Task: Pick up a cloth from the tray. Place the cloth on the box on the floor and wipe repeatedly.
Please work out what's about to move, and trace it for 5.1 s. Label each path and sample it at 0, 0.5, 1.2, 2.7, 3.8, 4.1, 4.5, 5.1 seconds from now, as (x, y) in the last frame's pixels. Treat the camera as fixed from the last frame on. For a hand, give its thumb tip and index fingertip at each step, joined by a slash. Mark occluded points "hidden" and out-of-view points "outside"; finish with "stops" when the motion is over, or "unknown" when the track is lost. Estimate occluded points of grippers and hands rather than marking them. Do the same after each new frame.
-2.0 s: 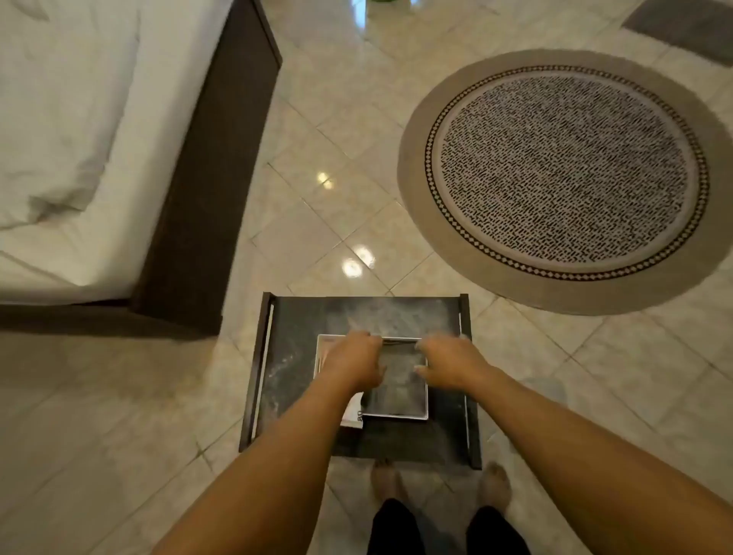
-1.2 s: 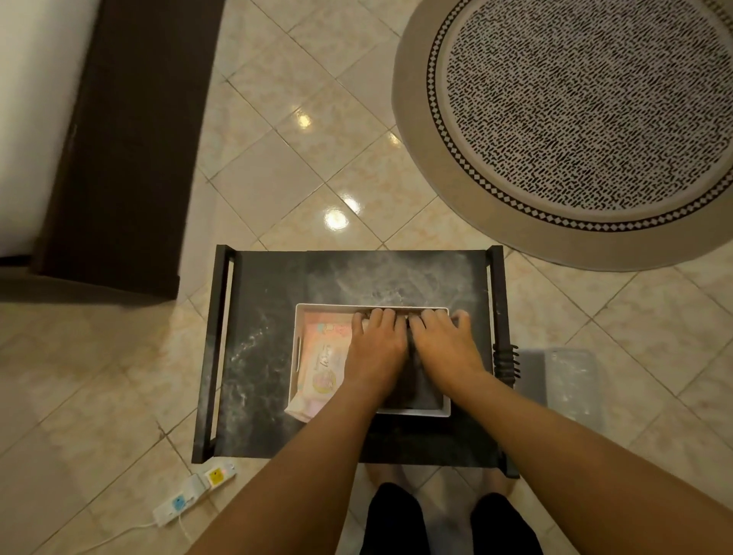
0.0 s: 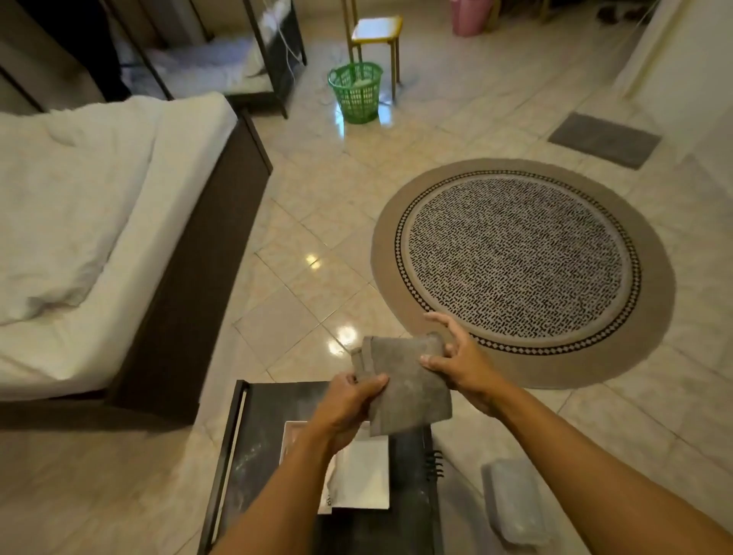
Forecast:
folded grey cloth: (405, 383) (464, 378) (487, 415) (528, 520) (518, 503) (516, 505) (511, 505) (508, 504)
left hand: (394, 379)/(386, 372) (444, 382)/(431, 337) (478, 425)/(463, 388) (517, 529)/(510, 492) (534, 508)/(527, 475) (534, 506)/(527, 474) (526, 505)/(518, 474) (526, 500)/(521, 472)
right hand: (416, 363)/(417, 318) (487, 388)/(467, 338) (508, 430)/(490, 386) (544, 531)/(533, 482) (540, 504)/(536, 472) (541, 511)/(533, 471) (536, 510)/(526, 469) (534, 508)/(524, 467)

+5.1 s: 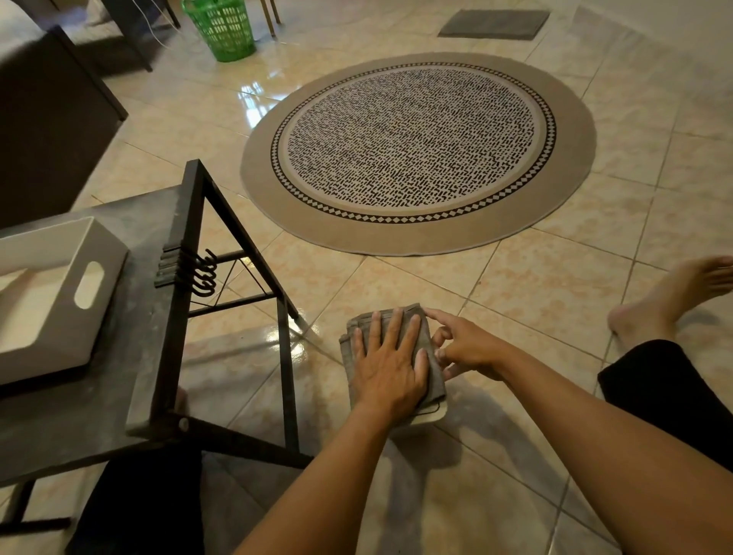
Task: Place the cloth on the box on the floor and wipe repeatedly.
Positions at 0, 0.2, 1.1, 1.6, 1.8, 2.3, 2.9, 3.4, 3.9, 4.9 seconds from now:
folded grey cloth: (393, 360) (385, 360) (389, 356) (388, 357) (383, 349) (388, 350) (383, 362) (392, 376) (391, 376) (399, 379)
left hand: (422, 348)/(411, 309) (411, 348)/(397, 309) (418, 342)/(407, 305) (417, 344)/(405, 306) (411, 337)/(398, 300) (414, 344)/(399, 305) (407, 355)/(389, 316) (428, 375)/(413, 332) (426, 372)/(409, 329) (436, 382)/(417, 336)

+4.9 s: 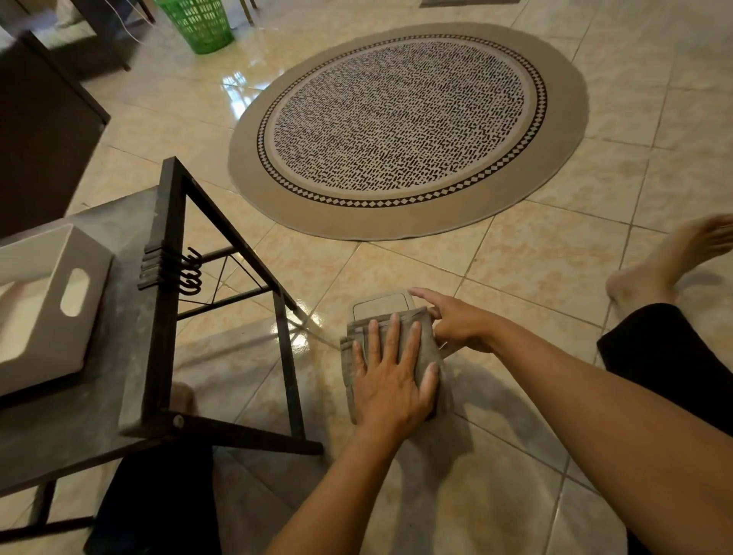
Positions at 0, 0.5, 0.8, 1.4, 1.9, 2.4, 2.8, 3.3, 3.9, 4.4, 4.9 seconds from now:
folded grey cloth: (395, 362) (387, 345) (392, 348) (376, 337) (384, 340) (383, 336) (379, 332) (371, 338) (370, 363) (384, 365) (387, 356)
left hand: (431, 362)/(411, 318) (414, 336)/(404, 298) (421, 342)/(411, 302) (396, 325)/(381, 289) (411, 329)/(397, 292) (414, 320)/(404, 285) (409, 325)/(400, 287) (397, 327)/(384, 291) (404, 365)/(385, 320) (409, 368)/(392, 324) (415, 351)/(393, 311)

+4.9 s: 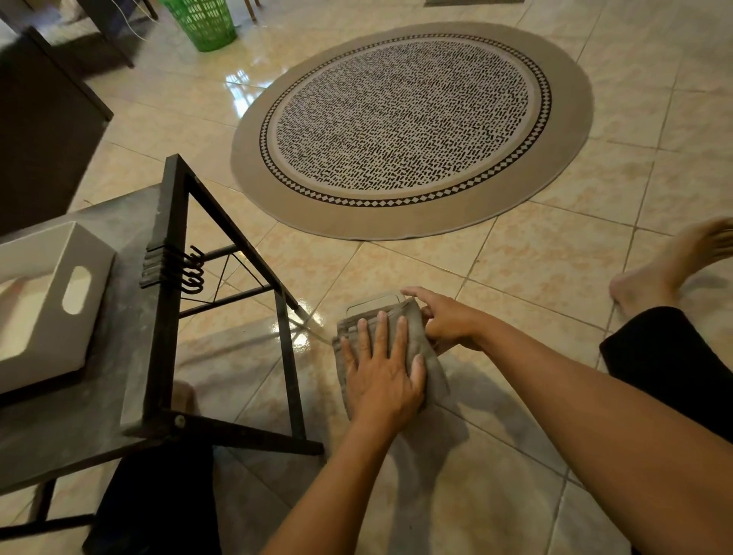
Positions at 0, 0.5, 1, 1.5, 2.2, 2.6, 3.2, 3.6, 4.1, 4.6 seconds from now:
folded grey cloth: (389, 357) (374, 345) (378, 353) (380, 349) (384, 342) (386, 340) (389, 348) (397, 348) (386, 344) (374, 344)
small grey lidded plastic box: (391, 351) (384, 354) (383, 349) (398, 334) (402, 337) (397, 341) (389, 350) (388, 350) (383, 346) (379, 344)
left hand: (417, 352)/(395, 312) (390, 341)/(374, 305) (398, 351)/(381, 312) (409, 348)/(403, 310) (422, 332)/(410, 295) (419, 328)/(401, 290) (425, 336)/(411, 299) (432, 337)/(419, 299) (418, 327)/(404, 291) (403, 325)/(385, 289)
right hand: (424, 339)/(401, 290) (426, 344)/(402, 291) (425, 340)/(408, 285) (439, 314)/(452, 281) (447, 321)/(427, 290) (444, 333)/(425, 297) (444, 333)/(420, 295) (446, 334)/(418, 300) (437, 332)/(416, 295) (431, 332)/(411, 296)

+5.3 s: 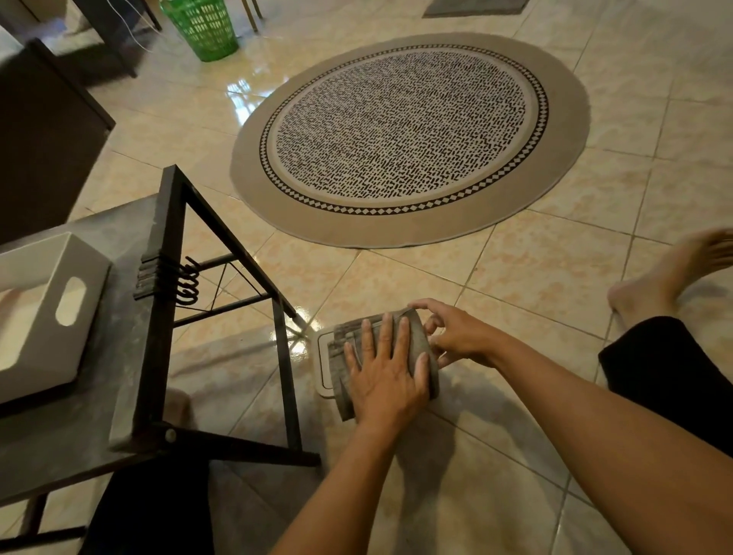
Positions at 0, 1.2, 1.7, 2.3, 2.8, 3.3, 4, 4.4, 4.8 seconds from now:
folded grey cloth: (384, 363) (377, 348) (370, 360) (350, 355) (377, 352) (375, 347) (378, 348) (377, 348) (369, 339)
small grey lidded plastic box: (372, 356) (368, 353) (362, 356) (371, 352) (377, 340) (378, 339) (381, 347) (378, 347) (381, 355)
left hand: (421, 353)/(399, 314) (405, 321)/(383, 290) (404, 347)/(394, 311) (376, 329)/(355, 297) (408, 342)/(397, 306) (407, 331)/(395, 297) (396, 332)/(381, 298) (407, 349)/(392, 309) (396, 325)/(380, 291)
right hand: (431, 344)/(408, 306) (421, 337)/(401, 307) (417, 340)/(395, 311) (416, 344)/(400, 308) (429, 346)/(427, 312) (431, 337)/(414, 305) (423, 344)/(403, 288) (422, 334)/(386, 283) (422, 344)/(391, 286)

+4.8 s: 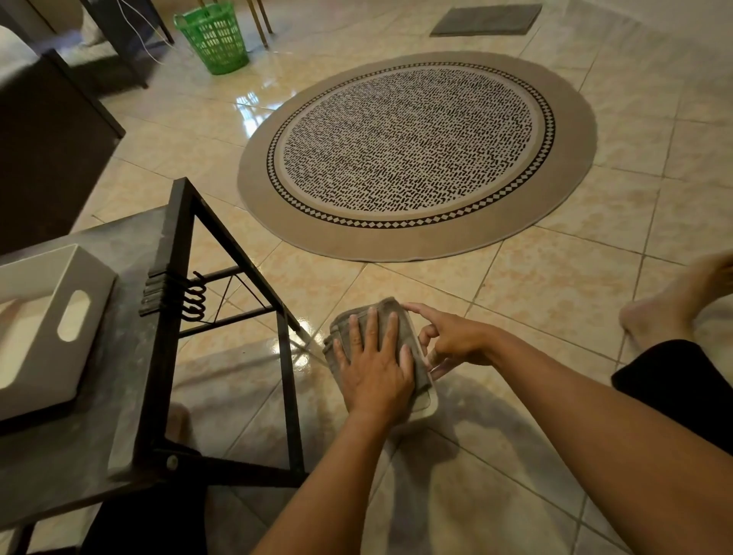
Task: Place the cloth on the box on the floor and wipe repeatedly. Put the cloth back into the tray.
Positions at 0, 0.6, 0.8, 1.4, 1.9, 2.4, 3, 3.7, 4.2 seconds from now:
folded grey cloth: (377, 357) (373, 363) (381, 365) (379, 382) (388, 378) (398, 375) (302, 315) outside (13, 332)
small grey lidded plastic box: (386, 372) (385, 371) (386, 374) (388, 368) (391, 368) (403, 377) stops
left hand: (405, 344)/(388, 308) (398, 354)/(378, 316) (414, 352)/(398, 313) (415, 370)/(394, 330) (424, 360)/(404, 321) (391, 370)/(357, 368) (273, 313)/(251, 303) outside (5, 330)/(11, 304)
right hand: (432, 364)/(400, 303) (428, 371)/(402, 309) (430, 368)/(402, 308) (429, 365)/(396, 305) (437, 370)/(404, 307) (416, 347)/(423, 346) (338, 271)/(340, 268) outside (24, 347)/(36, 333)

